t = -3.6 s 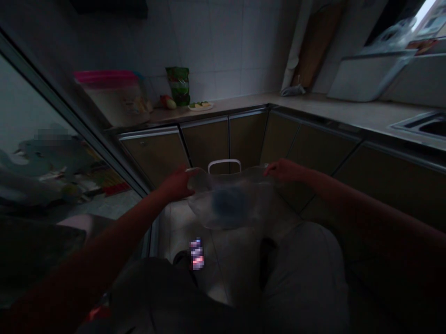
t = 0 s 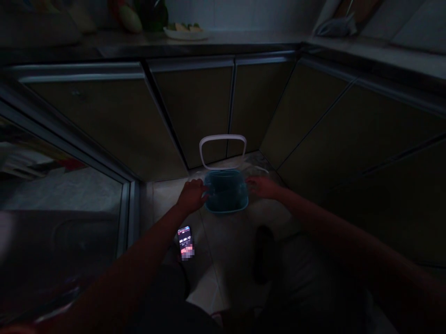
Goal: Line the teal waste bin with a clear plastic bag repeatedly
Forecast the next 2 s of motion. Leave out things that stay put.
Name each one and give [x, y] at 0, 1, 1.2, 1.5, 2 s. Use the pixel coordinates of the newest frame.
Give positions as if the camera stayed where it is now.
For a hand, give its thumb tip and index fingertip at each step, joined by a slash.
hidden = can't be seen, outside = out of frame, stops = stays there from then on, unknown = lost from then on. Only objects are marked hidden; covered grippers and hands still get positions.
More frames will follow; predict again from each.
left hand: [207, 193]/[208, 190] [198, 216]/[199, 217] [198, 218]/[200, 219] [198, 212]/[200, 213] [202, 188]/[201, 180]
right hand: [251, 189]/[244, 184] [252, 209]/[251, 210] [253, 211]/[250, 213] [251, 203]/[250, 205] [250, 189]/[251, 193]

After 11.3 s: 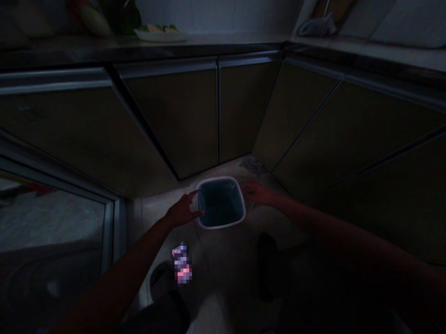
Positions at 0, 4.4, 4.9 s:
left hand: [202, 211]/[197, 193] [203, 225]/[197, 199] [203, 220]/[200, 205]
right hand: [245, 196]/[241, 192] [205, 211]/[203, 207] [236, 215]/[237, 216]

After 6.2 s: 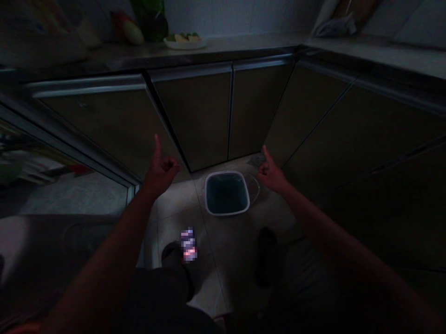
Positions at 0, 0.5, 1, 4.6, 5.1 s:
clear plastic bag: [227, 193] [227, 193] [227, 193] [223, 250] [229, 239]
left hand: [182, 166]/[160, 138] [213, 224]/[217, 218] [216, 243]/[221, 224] [184, 207]/[188, 202] [196, 205]/[195, 207]
right hand: [257, 175]/[261, 149] [239, 217]/[237, 218] [242, 219]/[236, 224] [266, 213]/[268, 218] unknown

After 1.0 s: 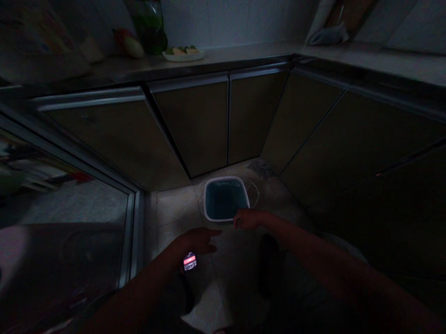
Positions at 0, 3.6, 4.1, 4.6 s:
clear plastic bag: [226, 199] [222, 259] [229, 246] [227, 243]
left hand: [215, 251]/[221, 231] [182, 215]/[186, 209] [195, 212]/[194, 213] [194, 209]/[194, 211]
right hand: [242, 226]/[236, 230] [266, 219]/[268, 225] unknown

